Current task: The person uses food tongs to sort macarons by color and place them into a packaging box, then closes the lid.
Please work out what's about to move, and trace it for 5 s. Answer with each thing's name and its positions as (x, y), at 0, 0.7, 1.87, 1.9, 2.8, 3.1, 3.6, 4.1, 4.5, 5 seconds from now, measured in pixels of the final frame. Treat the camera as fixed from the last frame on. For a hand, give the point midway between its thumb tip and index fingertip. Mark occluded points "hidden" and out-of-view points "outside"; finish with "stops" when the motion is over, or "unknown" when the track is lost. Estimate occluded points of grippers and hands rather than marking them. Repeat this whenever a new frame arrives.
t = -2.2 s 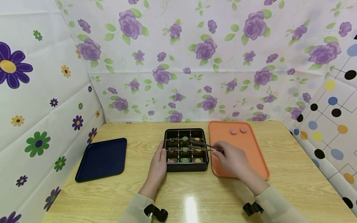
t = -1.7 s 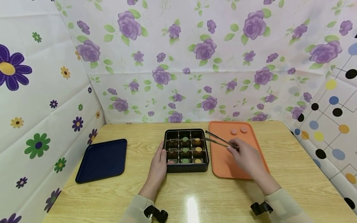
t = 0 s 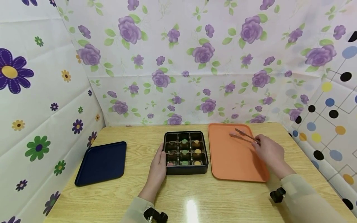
metal food tongs: (245, 136) (245, 137) (244, 137) (244, 137) (237, 134) (231, 133) (220, 136) (208, 139) (197, 143) (189, 145)
pink macaron: (233, 134) (233, 134) (233, 133) (233, 133) (226, 129) (219, 128) (207, 131) (194, 135) (184, 139) (175, 142)
right hand: (249, 142) (248, 141) (248, 143) (248, 143) (242, 139) (236, 136) (225, 140) (212, 142) (203, 144) (195, 147)

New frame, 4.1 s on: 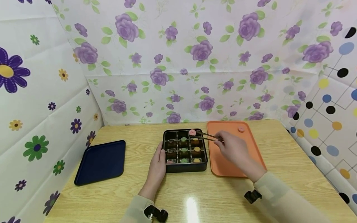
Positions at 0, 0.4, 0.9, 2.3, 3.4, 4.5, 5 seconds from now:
metal food tongs: (207, 137) (196, 141) (188, 143) (203, 142) (235, 134) (253, 133) (253, 133)
pink macaron: (192, 133) (183, 137) (174, 140) (171, 150) stops
right hand: (211, 140) (202, 142) (194, 145) (206, 144) (239, 139) (257, 139) (256, 138)

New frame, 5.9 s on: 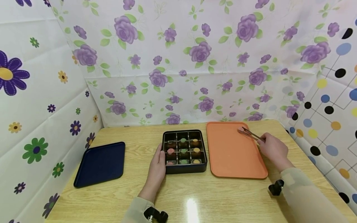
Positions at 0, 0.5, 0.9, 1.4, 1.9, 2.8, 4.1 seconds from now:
metal food tongs: (251, 134) (251, 134) (250, 134) (242, 132) (228, 132) (206, 135) (185, 137)
pink macaron: (240, 129) (240, 129) (239, 128) (229, 125) (215, 127) (192, 131) (173, 134)
right hand: (255, 140) (255, 140) (254, 139) (245, 136) (233, 137) (211, 140) (191, 140)

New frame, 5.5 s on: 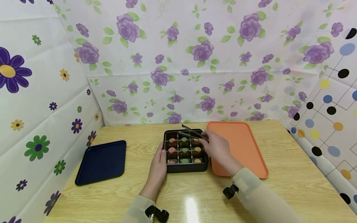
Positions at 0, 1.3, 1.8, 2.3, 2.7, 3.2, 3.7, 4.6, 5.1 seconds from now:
metal food tongs: (193, 134) (218, 131) (232, 129) (251, 131) (263, 135) (273, 138) (277, 142) stops
right hand: (197, 137) (221, 135) (235, 135) (253, 137) (267, 141) (277, 144) (281, 148) (281, 151) (278, 154)

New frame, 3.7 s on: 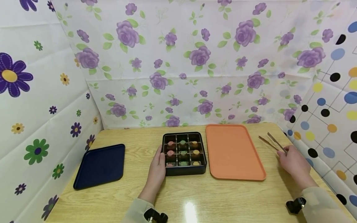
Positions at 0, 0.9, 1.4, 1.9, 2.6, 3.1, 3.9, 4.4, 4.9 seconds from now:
metal food tongs: (273, 144) (273, 145) (273, 146) (273, 146) (279, 153) stops
left hand: (161, 148) (161, 147) (160, 147) (161, 147) (158, 146) (150, 145) (136, 147) (120, 151) (105, 155)
right hand: (278, 150) (278, 153) (275, 155) (275, 153) (250, 138) (215, 140) (178, 146) (157, 153) (138, 163)

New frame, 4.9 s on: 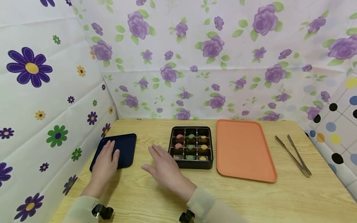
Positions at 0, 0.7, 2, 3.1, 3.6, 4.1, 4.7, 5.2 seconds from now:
dark blue square box lid: (115, 151) (115, 151) (116, 152) (123, 154) (127, 148) (138, 140) (162, 129) (174, 125)
left hand: (117, 144) (107, 145) (102, 153) (104, 153) (107, 149) (119, 143) (143, 133) (153, 128)
right hand: (145, 154) (133, 156) (131, 158) (134, 154) (141, 146) (154, 138) (180, 127) (195, 123)

